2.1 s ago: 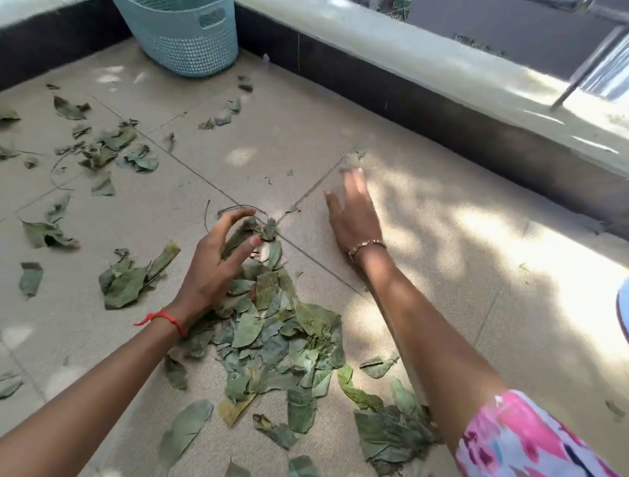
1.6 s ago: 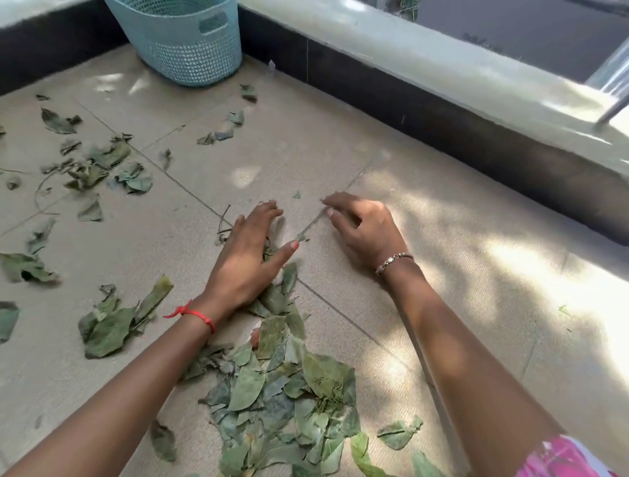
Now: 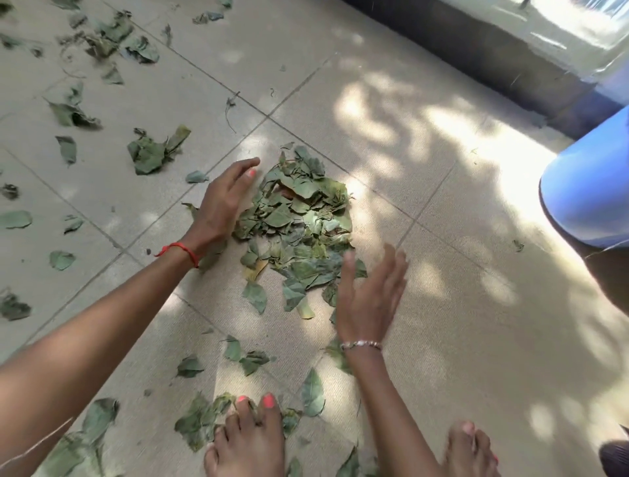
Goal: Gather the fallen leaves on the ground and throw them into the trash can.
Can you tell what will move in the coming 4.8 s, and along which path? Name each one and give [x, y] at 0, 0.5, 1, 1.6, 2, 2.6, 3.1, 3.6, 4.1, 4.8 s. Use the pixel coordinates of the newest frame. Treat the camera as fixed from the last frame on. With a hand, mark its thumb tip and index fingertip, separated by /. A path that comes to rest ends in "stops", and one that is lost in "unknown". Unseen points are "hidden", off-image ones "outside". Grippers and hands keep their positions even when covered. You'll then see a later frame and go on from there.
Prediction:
large bunch of green leaves: [295, 218] [290, 203] [292, 210] [260, 196] [221, 188] [185, 203] [132, 236] [106, 250] [90, 227] [122, 214]
handful of dry green leaves: hidden hidden hidden hidden hidden hidden [268, 277] [247, 250] [194, 224] [199, 210]
left hand: [254, 167]/[261, 157] [291, 205]/[266, 151] [291, 175]/[285, 148] [262, 170]/[274, 165] [228, 166]/[243, 164] [190, 168]/[192, 176] [137, 206]/[130, 216] [111, 217]/[101, 227] [91, 195]/[79, 206] [121, 180]/[112, 183]
right hand: [347, 253]/[382, 241] [308, 173]/[325, 152] [321, 194]/[331, 183] [265, 171]/[259, 163] [235, 165]/[224, 165] [179, 149]/[192, 131] [210, 204]/[219, 180] [213, 282]/[269, 229] [140, 178]/[150, 134] [200, 112]/[220, 87]

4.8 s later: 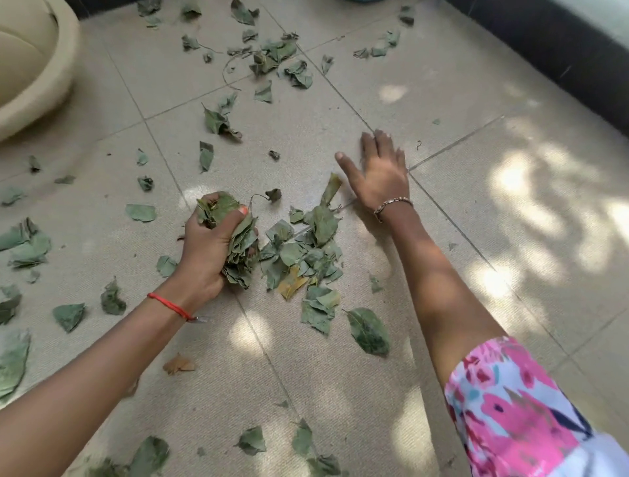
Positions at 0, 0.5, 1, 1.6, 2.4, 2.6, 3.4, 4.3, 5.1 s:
large bunch of green leaves: [234, 238] [204, 240] [213, 245] [213, 246] [214, 245] [213, 245] [250, 255] [226, 263] [158, 285]
handful of dry green leaves: [307, 254] [301, 264] [308, 275] [287, 238] [293, 244] [300, 246] [281, 238] [297, 277] [260, 297]
left hand: [247, 205]/[235, 203] [215, 207]/[205, 202] [227, 214]/[215, 212] [227, 219]/[213, 213] [224, 217]/[215, 215] [225, 217]/[216, 214] [262, 227]/[263, 226] [254, 231]/[266, 229] [172, 254]/[158, 242]
right hand: [341, 153]/[366, 129] [262, 180]/[256, 161] [336, 275]/[367, 228] [234, 276]/[259, 217] [263, 262]/[274, 239] [271, 267]/[276, 255] [259, 221]/[261, 216] [233, 222]/[275, 180] [263, 260]/[279, 223]

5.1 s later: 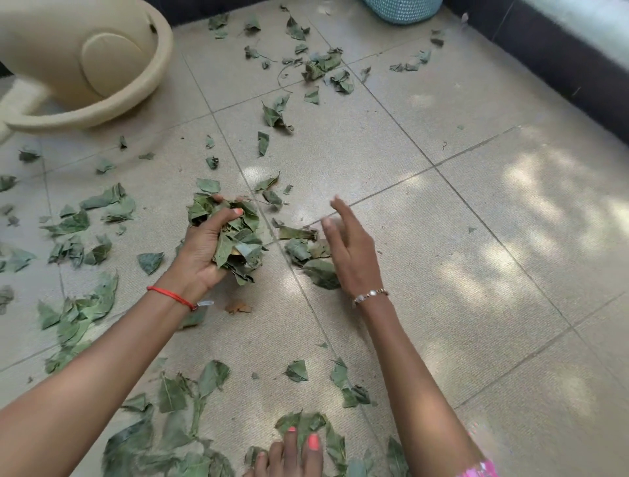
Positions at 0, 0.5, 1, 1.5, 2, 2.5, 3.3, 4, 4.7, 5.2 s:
large bunch of green leaves: [231, 236] [176, 249] [168, 228] [209, 179] [221, 158] [230, 163] [230, 162] [233, 166] [234, 179] [233, 179]
handful of dry green leaves: [310, 254] [266, 228] [276, 217] [277, 182] [278, 166] [286, 177] [289, 175] [280, 186] [300, 145] [276, 157]
left hand: [245, 212]/[234, 201] [183, 222]/[170, 207] [175, 196]/[171, 190] [216, 154]/[205, 142] [224, 133]/[210, 120] [232, 135]/[220, 123] [234, 137]/[224, 121] [236, 142]/[224, 129] [227, 148]/[213, 144] [230, 154]/[218, 144]
right hand: [320, 218]/[328, 196] [224, 245]/[258, 186] [195, 216]/[194, 182] [253, 163]/[261, 140] [256, 152]/[266, 121] [260, 114]/[261, 118] [268, 113]/[272, 104] [253, 185]/[263, 172] [279, 134]/[291, 141] [258, 144]/[264, 141]

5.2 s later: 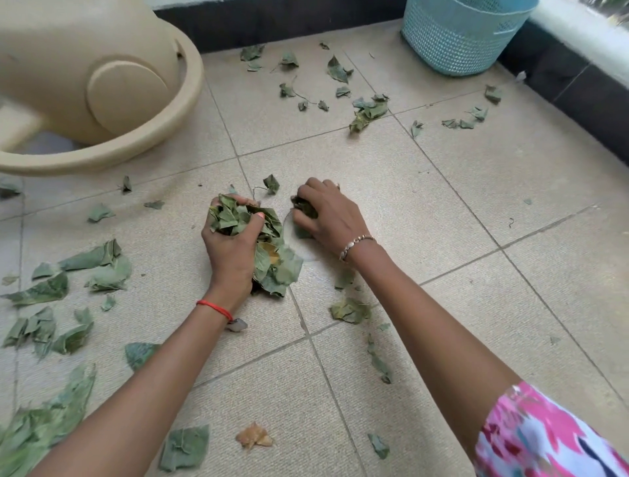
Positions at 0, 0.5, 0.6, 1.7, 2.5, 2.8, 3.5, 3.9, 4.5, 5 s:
large bunch of green leaves: [255, 241] [256, 246] [255, 243] [288, 252] hidden hidden hidden hidden hidden hidden
handful of dry green leaves: [305, 211] [318, 266] [309, 265] [374, 255] hidden hidden outside outside hidden hidden
left hand: [257, 214]/[244, 204] [261, 216]/[251, 207] [264, 218]/[254, 206] [303, 230]/[294, 221] unknown
right hand: [291, 203]/[297, 198] [292, 347]/[326, 237] [275, 327]/[313, 224] [369, 250]/[385, 267] unknown

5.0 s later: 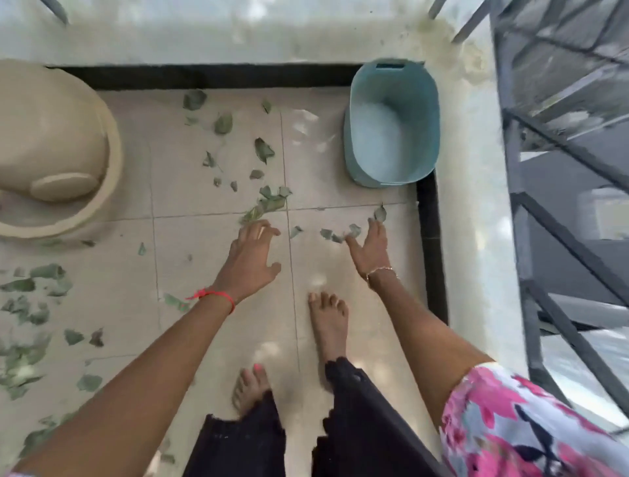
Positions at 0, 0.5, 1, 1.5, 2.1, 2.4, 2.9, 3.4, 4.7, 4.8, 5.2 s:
small bunch of green leaves: [265, 205] [265, 205] [251, 187] [251, 186] [241, 188] [242, 196] [235, 195] [208, 218] [181, 246] [177, 248] [169, 256]
left hand: [277, 260]/[277, 230] [259, 200]/[244, 163] [222, 158]/[189, 133] [211, 155]/[183, 133] [222, 165]/[213, 138] [228, 172]/[225, 145] [231, 183]/[238, 170] [199, 198]/[207, 201] [176, 234]/[161, 234] [171, 235]/[156, 234] [163, 245]/[146, 245]
right hand: [346, 233]/[371, 218] [304, 203]/[332, 199] [242, 110]/[259, 89] [183, 118]/[182, 95] [228, 158]/[223, 148] [257, 185]/[276, 165] [222, 209]/[236, 169] [209, 230]/[199, 204] [210, 198]/[223, 175] [202, 213]/[210, 184] [227, 242]/[220, 243]

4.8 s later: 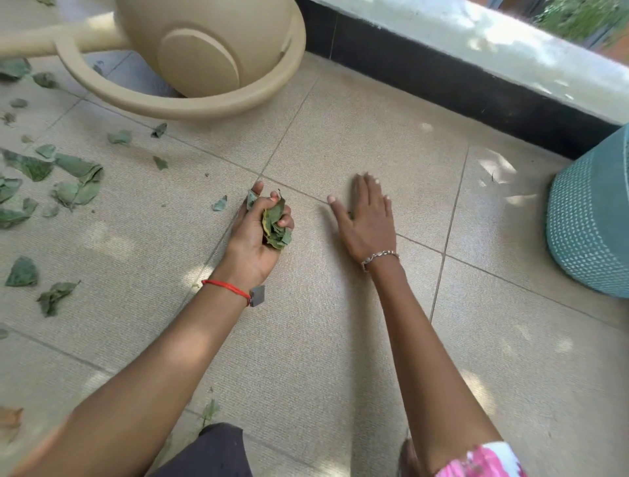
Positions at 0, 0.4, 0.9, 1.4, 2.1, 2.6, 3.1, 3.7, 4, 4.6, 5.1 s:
small bunch of green leaves: [274, 223] [257, 229] [195, 269] [37, 370] outside outside outside outside outside outside outside
small clump of leaf scraps: hidden hidden [170, 408] [170, 408] [197, 307] [137, 382] [115, 383] [103, 412] outside outside outside
left hand: [280, 201]/[266, 185] [261, 208]/[245, 191] [202, 228]/[199, 209] [39, 324]/[16, 324] outside outside outside outside outside outside outside
right hand: [333, 197]/[360, 171] [342, 255]/[329, 252] [194, 252]/[182, 228] [76, 356]/[62, 331] [183, 276]/[193, 225] [134, 321]/[158, 262] [77, 363]/[110, 289] outside outside outside/[47, 349] outside

